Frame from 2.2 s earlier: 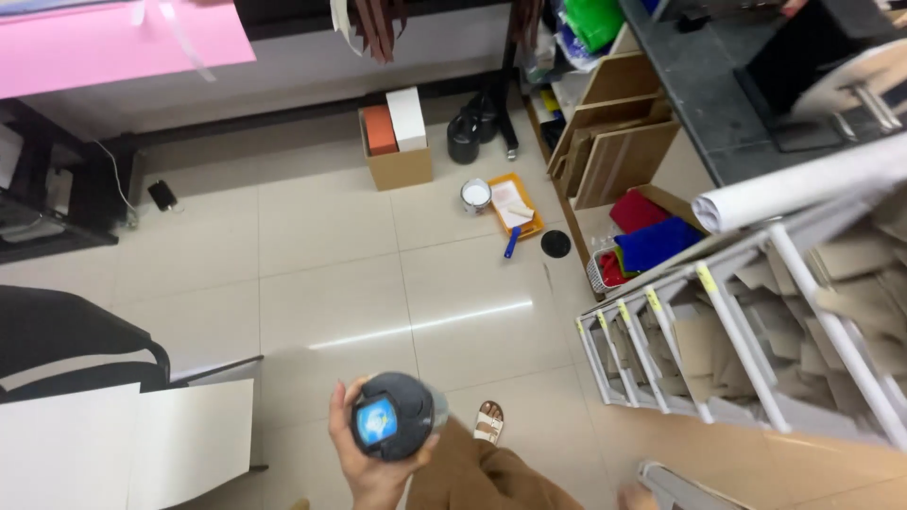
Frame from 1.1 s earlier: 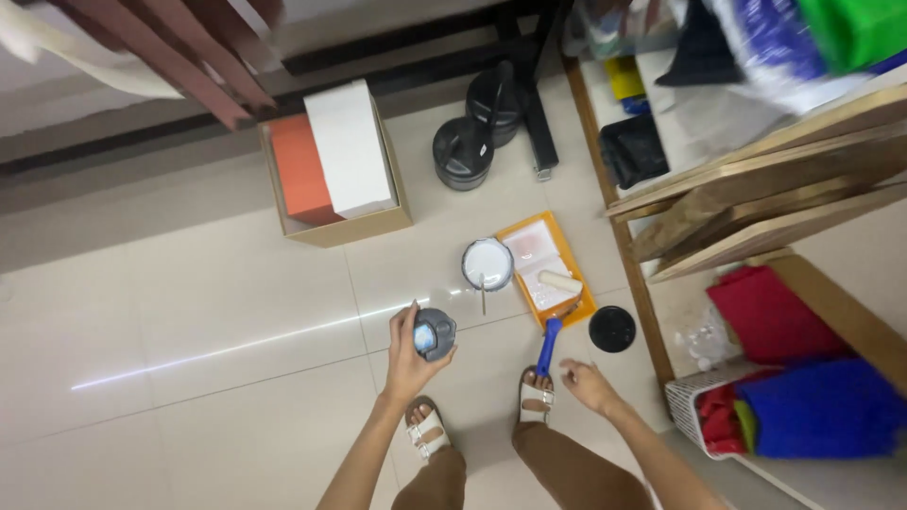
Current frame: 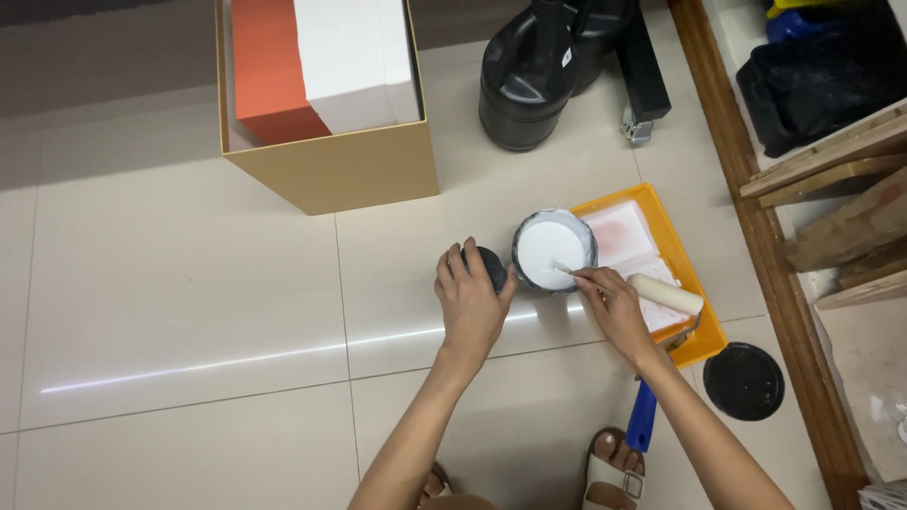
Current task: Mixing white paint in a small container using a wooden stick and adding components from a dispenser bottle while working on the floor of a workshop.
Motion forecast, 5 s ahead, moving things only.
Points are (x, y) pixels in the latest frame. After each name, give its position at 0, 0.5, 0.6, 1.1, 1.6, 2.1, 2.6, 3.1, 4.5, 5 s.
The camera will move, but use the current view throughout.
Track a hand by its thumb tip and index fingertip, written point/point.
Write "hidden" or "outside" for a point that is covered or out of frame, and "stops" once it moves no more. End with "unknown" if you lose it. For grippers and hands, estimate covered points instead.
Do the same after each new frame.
blue water bottle with black lid: (482, 272) (466, 281) (465, 279) (459, 278) (463, 299) (467, 294) (469, 287) (472, 283) stops
small can of white paint: (553, 251) (553, 251) (553, 251) (552, 245) (537, 287) stops
thin wooden stirring stick: (572, 273) (618, 276) (616, 268) (633, 272) (633, 272) (655, 275) (681, 267) (732, 265) (747, 272) (743, 269)
left hand: (509, 270)/(469, 239) (437, 277)/(410, 249) (479, 307)/(417, 251) (494, 313)/(480, 280) (473, 325)/(459, 271) (465, 324)/(475, 263) (460, 322)/(485, 261) stops
right hand: (579, 278)/(572, 275) (604, 269)/(600, 269) (602, 266)/(598, 266) (578, 268)/(591, 261) (574, 313)/(583, 294) (599, 289)/(588, 290) (597, 287)/(590, 288) (606, 283)/(596, 286) (608, 287)/(602, 297) (607, 287)/(600, 299)

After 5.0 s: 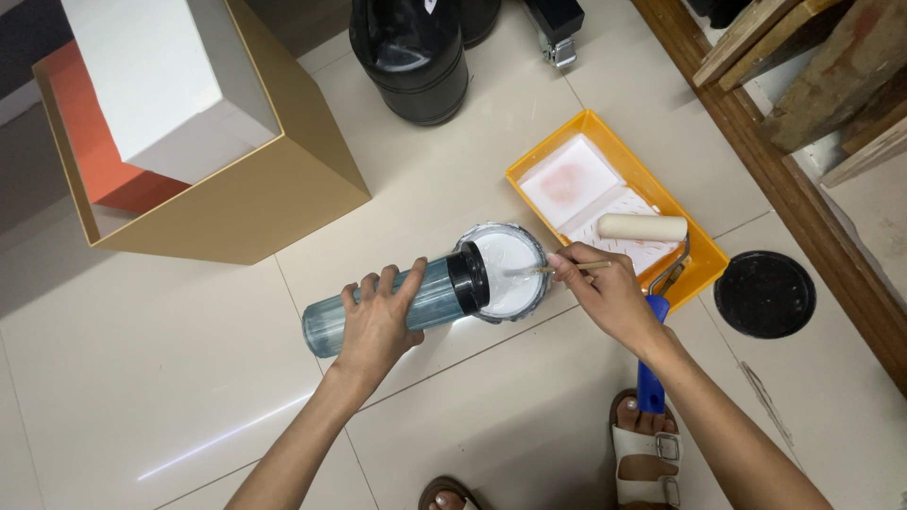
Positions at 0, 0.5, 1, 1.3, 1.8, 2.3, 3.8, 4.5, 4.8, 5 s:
blue water bottle with black lid: (398, 302) (397, 303) (399, 305) (413, 297) (377, 281) (374, 289) stops
thin wooden stirring stick: (558, 268) (551, 264) (547, 268) (521, 276) (443, 295) (382, 277) (350, 313) (329, 360) (334, 353) (358, 331)
left hand: (408, 338)/(423, 263) (408, 337)/(421, 264) (414, 334)/(414, 264) (428, 329)/(414, 261) (447, 300)/(414, 267) (471, 325)/(433, 315) (490, 310)/(465, 283) stops
right hand: (555, 259)/(553, 273) (557, 258)/(555, 269) (561, 258)/(556, 268) (547, 272)/(544, 278) (515, 298)/(507, 300) (510, 283)/(503, 284) (485, 277)/(489, 281) (504, 298)/(501, 301) (517, 290)/(515, 292) (525, 282)/(521, 285)

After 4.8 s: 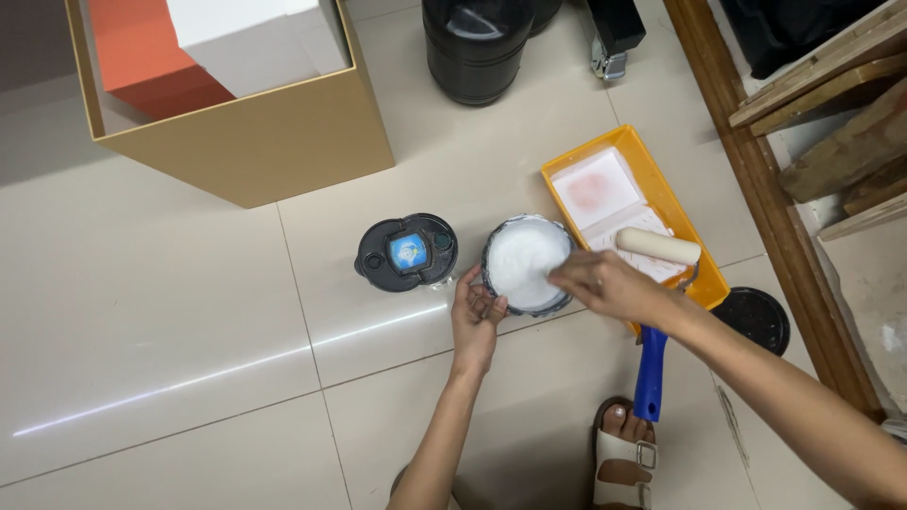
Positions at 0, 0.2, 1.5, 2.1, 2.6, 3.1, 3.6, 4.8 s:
small can of white paint: (529, 264) (529, 263) (528, 262) (531, 281) (533, 282) (531, 282) (536, 287) (518, 278)
thin wooden stirring stick: (556, 278) (569, 259) (546, 285) (619, 282) (621, 269) (616, 294) (625, 282) (545, 295)
left hand: (502, 296)/(480, 266) (502, 296)/(480, 266) (502, 299)/(480, 269) (515, 321)/(489, 293) (516, 322)/(490, 294) (514, 322)/(487, 294) (518, 328)/(493, 298) (497, 320)/(469, 289)
right hand: (554, 280)/(550, 282) (561, 273)/(555, 276) (545, 283)/(534, 286) (613, 267)/(598, 282) (642, 261)/(624, 269) (626, 277)/(616, 289) (624, 261)/(615, 283) (550, 304)/(553, 305)

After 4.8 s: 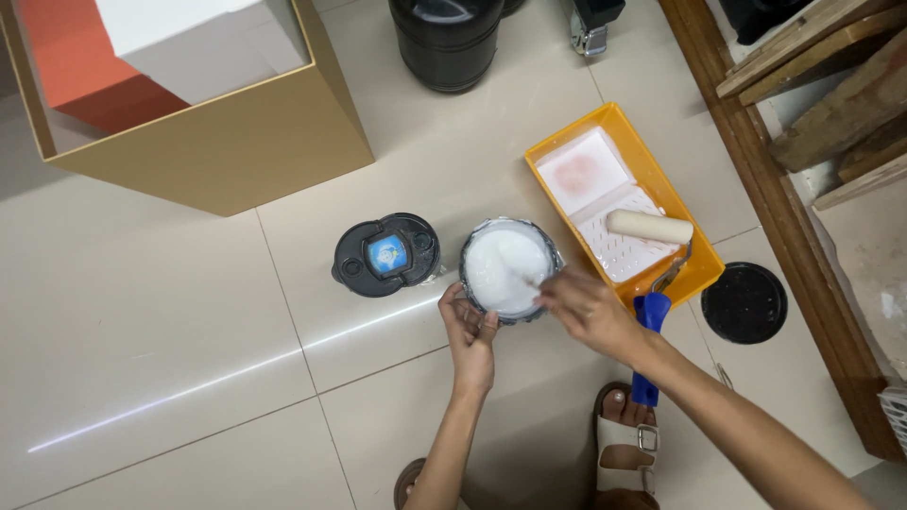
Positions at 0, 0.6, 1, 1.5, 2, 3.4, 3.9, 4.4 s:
thin wooden stirring stick: (536, 286) (527, 286) (522, 254) (500, 251) (500, 276) (550, 247) (579, 262) (566, 247)
right hand: (541, 295)/(544, 296) (528, 289)/(520, 291) (513, 259)/(510, 263) (495, 261)/(491, 262) (492, 275)/(499, 280) (547, 251)/(548, 253) (578, 275)/(563, 263) (584, 272)/(563, 260)

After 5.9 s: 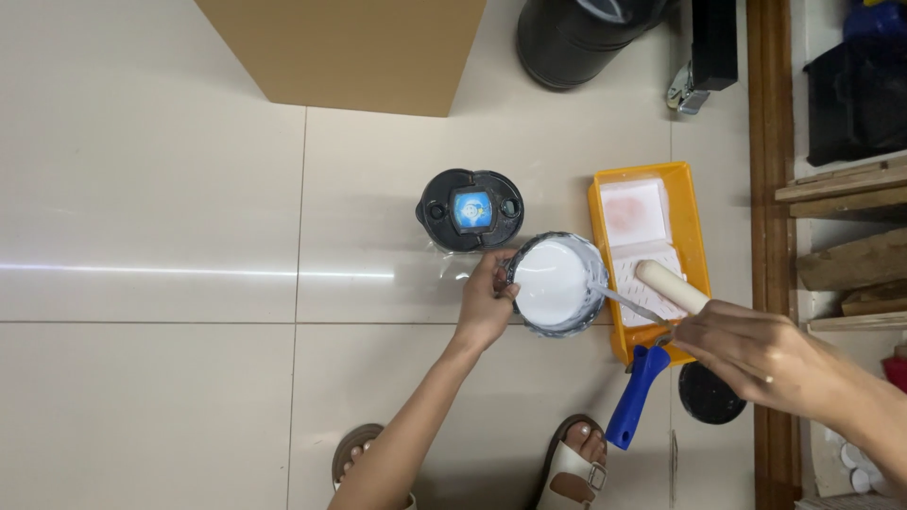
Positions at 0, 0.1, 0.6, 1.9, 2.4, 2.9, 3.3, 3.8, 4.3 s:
thin wooden stirring stick: (645, 310) (647, 308) (638, 321) (675, 277) (657, 271) (651, 293) (657, 280) (656, 318) (672, 308)
left hand: (514, 287)/(516, 256) (514, 288)/(516, 257) (514, 289)/(518, 256) (516, 288)/(530, 255) (515, 289)/(529, 254) (518, 287)/(531, 254) (534, 309)/(506, 289) (550, 332)/(530, 332) (551, 332)/(531, 329)
right hand: (692, 354)/(672, 338) (693, 347)/(673, 331) (672, 357)/(653, 343) (713, 299)/(691, 286) (690, 304)/(670, 289) (677, 311)/(665, 299) (684, 317)/(668, 302) (693, 346)/(672, 329) (716, 346)/(697, 329)

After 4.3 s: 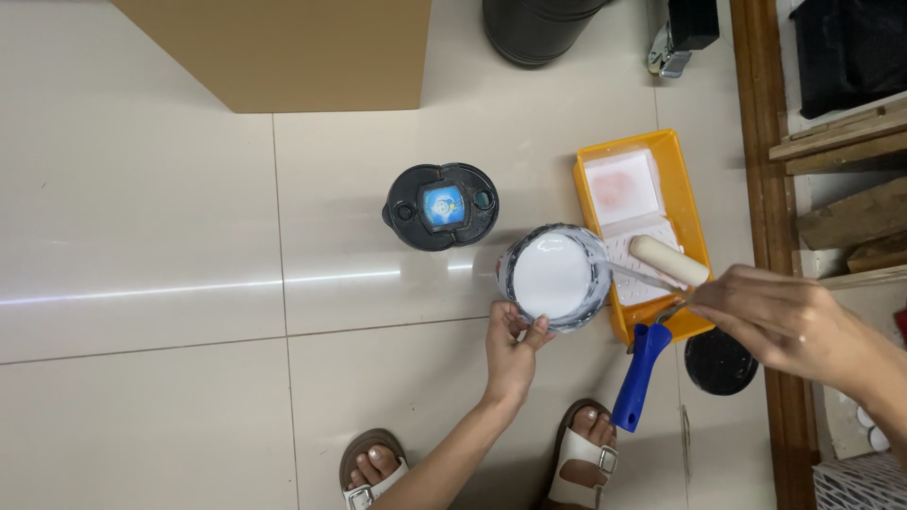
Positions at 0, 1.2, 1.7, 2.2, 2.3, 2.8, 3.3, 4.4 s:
small can of white paint: (556, 278) (539, 283) stops
thin wooden stirring stick: (660, 285) (640, 283) (634, 262) (640, 295) (640, 287) (628, 325) (613, 262) (606, 262)
left hand: (544, 318)/(524, 317) (497, 287)/(498, 246) (503, 284)/(508, 244) (501, 284)/(508, 245) (500, 284)/(508, 245) (538, 333)/(492, 305) (499, 303)/(498, 251) (496, 295)/(501, 249)
right hand: (708, 320)/(688, 304) (686, 310)/(661, 296) (666, 291)/(652, 280) (679, 327)/(658, 312) (679, 317)/(655, 301) (664, 357)/(644, 341) (644, 297)/(626, 281) (634, 293)/(618, 279)

